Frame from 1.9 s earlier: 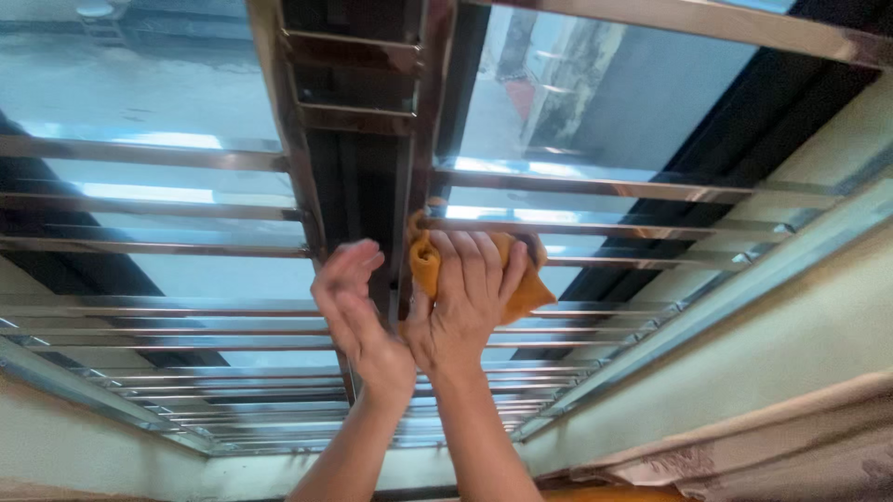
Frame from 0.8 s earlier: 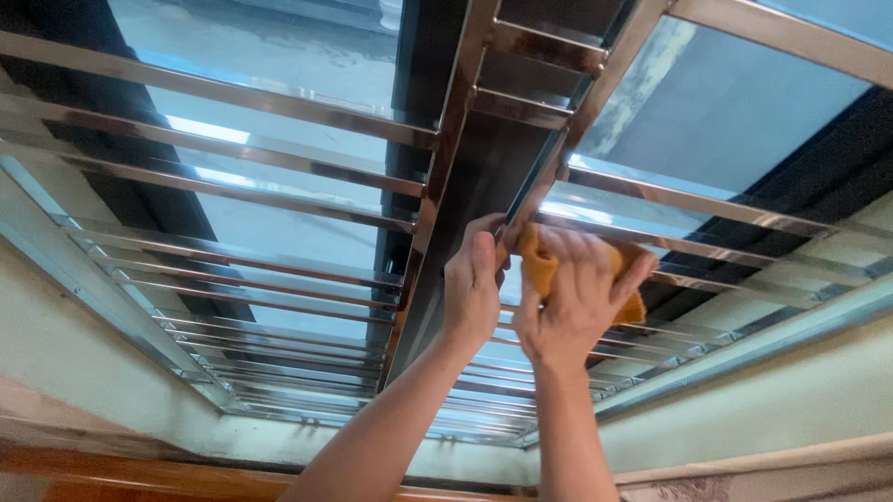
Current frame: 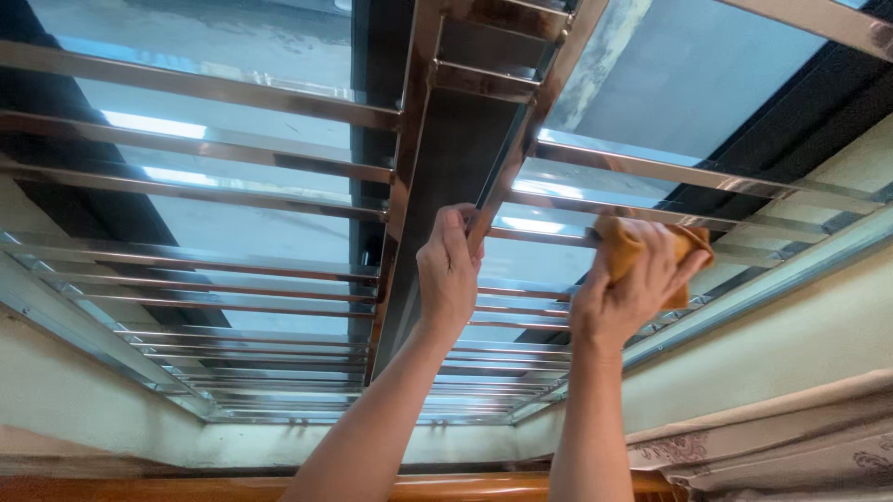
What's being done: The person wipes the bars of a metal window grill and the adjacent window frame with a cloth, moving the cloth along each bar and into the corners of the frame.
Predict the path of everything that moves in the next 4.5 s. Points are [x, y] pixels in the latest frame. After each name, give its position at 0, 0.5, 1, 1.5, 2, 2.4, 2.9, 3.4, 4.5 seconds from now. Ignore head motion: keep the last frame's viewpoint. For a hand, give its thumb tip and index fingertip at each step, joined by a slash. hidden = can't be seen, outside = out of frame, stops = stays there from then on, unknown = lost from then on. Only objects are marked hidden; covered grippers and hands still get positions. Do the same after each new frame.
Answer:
orange cloth: [653, 257] [575, 237] [658, 253] [727, 247] [740, 247] [668, 243] [669, 248] [830, 248] [577, 280]
left hand: [453, 215]/[481, 220] [463, 247]/[443, 211] [592, 279]/[604, 257] [596, 242]/[607, 213] [582, 236]/[598, 213] [597, 236]/[612, 219] [590, 238]/[608, 217] [580, 248]/[597, 222] [493, 290]/[503, 278]
right hand: [612, 239]/[621, 220] [532, 228]/[544, 199] [604, 236]/[629, 213] [674, 229]/[696, 207] [686, 231]/[703, 211] [626, 236]/[641, 212] [621, 241]/[642, 216] [884, 256]/[891, 245] [530, 280]/[546, 255]

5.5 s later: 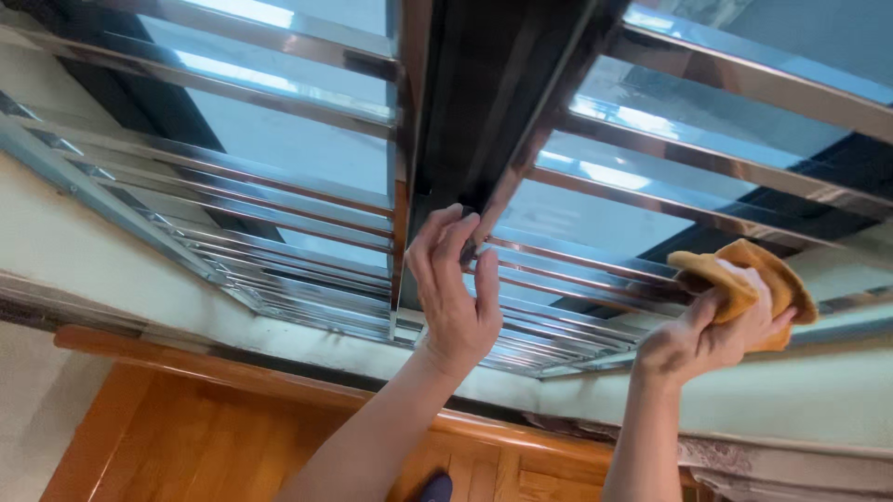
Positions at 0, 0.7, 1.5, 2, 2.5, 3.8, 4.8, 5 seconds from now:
orange cloth: [746, 290] [609, 271] [588, 261] [557, 266] [533, 250] [565, 252] [646, 277] [643, 255]
left hand: [496, 254]/[488, 225] [460, 218]/[491, 187] [461, 216]/[479, 195] [454, 225]/[470, 202] [461, 218]/[469, 198] [460, 210]/[469, 193] [606, 254]/[625, 211] [637, 252]/[631, 219]
right hand: [718, 292]/[731, 271] [580, 261]/[574, 234] [545, 248]/[560, 237] [523, 257]/[538, 239] [490, 240]/[504, 228] [524, 243]/[543, 227] [609, 255]/[613, 233] [739, 280]/[762, 268]

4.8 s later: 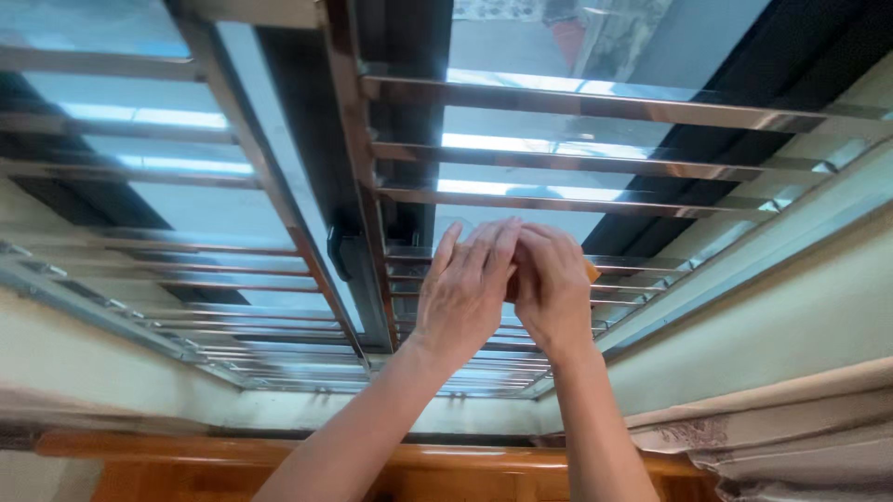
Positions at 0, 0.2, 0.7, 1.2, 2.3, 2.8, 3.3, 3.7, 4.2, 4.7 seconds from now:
orange cloth: [547, 275] [552, 251] [606, 247] [596, 243] [539, 237] [627, 232] [555, 238] [622, 229] [556, 243] [624, 235]
left hand: [508, 260]/[510, 218] [546, 250]/[533, 221] [611, 253]/[598, 225] [604, 247]/[590, 225] [562, 245]/[551, 222] [661, 238]/[640, 221] [580, 240]/[567, 219] [659, 242]/[648, 220] [569, 246]/[557, 224] [660, 249]/[644, 236]
right hand: [510, 261]/[507, 240] [638, 255]/[654, 239] [751, 231]/[669, 190] [745, 237]/[665, 189] [721, 235]/[636, 198] [715, 237]/[664, 199] [723, 236]/[648, 193] [721, 239]/[656, 193] [725, 242]/[670, 197] [717, 243]/[665, 199]

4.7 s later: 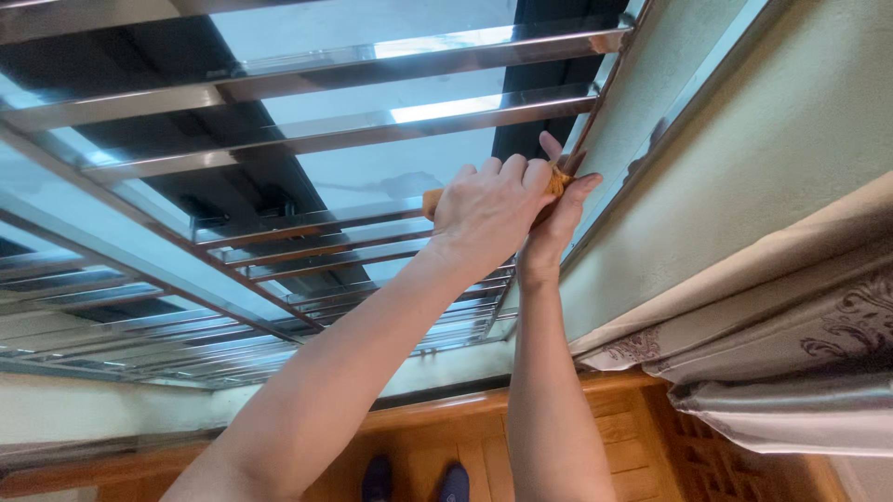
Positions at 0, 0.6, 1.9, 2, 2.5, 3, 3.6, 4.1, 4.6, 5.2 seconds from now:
orange cloth: [505, 192] [531, 242] [510, 356] [537, 352] [620, 308] [502, 262] [390, 240] [386, 246] [363, 257] [450, 242]
left hand: [545, 201]/[526, 189] [467, 207]/[511, 190] [439, 291]/[483, 236] [483, 280]/[524, 238] [454, 194]/[452, 185] [308, 170]/[311, 162] [185, 155]/[186, 129] [184, 149]/[183, 129] [162, 180]/[170, 139] [270, 219]/[267, 216]
right hand: [601, 184]/[551, 141] [580, 289]/[608, 251] [616, 332]/[599, 336] [627, 320]/[607, 340] [884, 249]/[804, 310] [649, 229]/[599, 197] [551, 219]/[563, 137] [580, 205]/[566, 162] [573, 208]/[552, 215] [614, 186]/[643, 135]

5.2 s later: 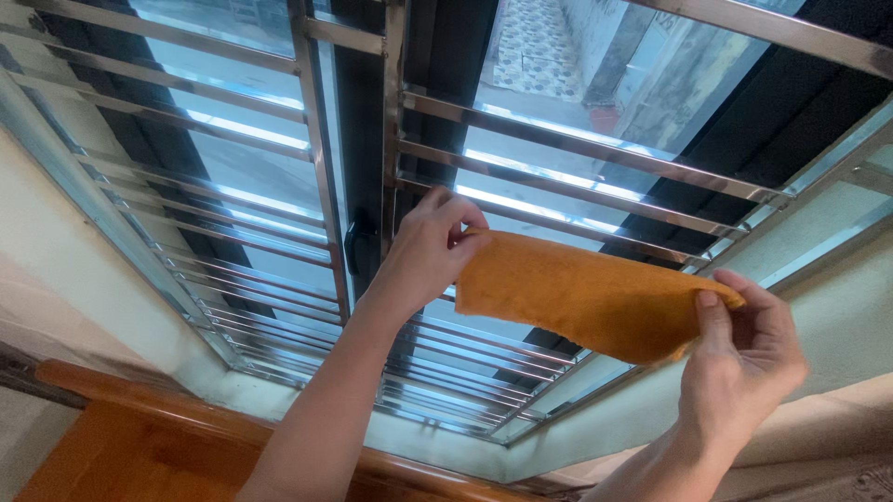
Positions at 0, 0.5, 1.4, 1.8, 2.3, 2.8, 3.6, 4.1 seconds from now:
orange cloth: [593, 296] [582, 317] [689, 324] [744, 228] [720, 223] [650, 271] [589, 323] [685, 250]
left hand: [480, 238]/[480, 235] [529, 259]/[514, 252] [653, 279]/[658, 263] [643, 261]/[648, 254] [633, 244]/[645, 229] [624, 254]/[631, 243] [636, 260]/[640, 249] [632, 247]/[641, 234]
right hand: [705, 303]/[732, 281] [648, 287]/[654, 292] [711, 306]/[717, 308] [784, 244]/[779, 221] [742, 221]/[726, 209] [671, 274]/[663, 262] [601, 311]/[589, 307] [724, 254]/[682, 246]

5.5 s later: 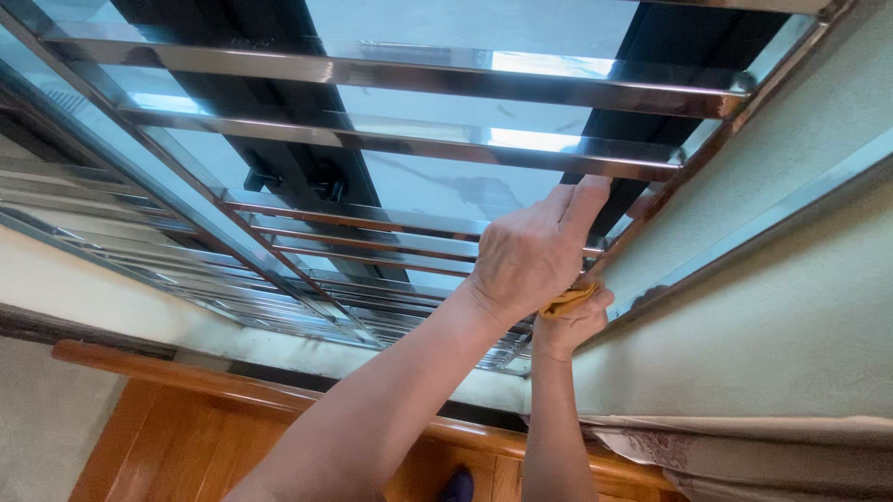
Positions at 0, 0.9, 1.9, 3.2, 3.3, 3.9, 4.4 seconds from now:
orange cloth: [572, 297] [569, 307] [569, 303] [732, 249] [750, 237] [595, 329] [694, 281]
left hand: [587, 219]/[596, 186] [572, 223]/[586, 192] [585, 213]/[588, 189] [729, 255]/[740, 206] [741, 250]/[733, 210] [595, 335]/[593, 313] [699, 290]/[696, 251]
right hand: [564, 277]/[580, 294] [580, 285]/[579, 294] [614, 295]/[585, 283] outside/[857, 425] [811, 439]/[818, 391] [628, 354]/[619, 340] [618, 384]/[632, 378]

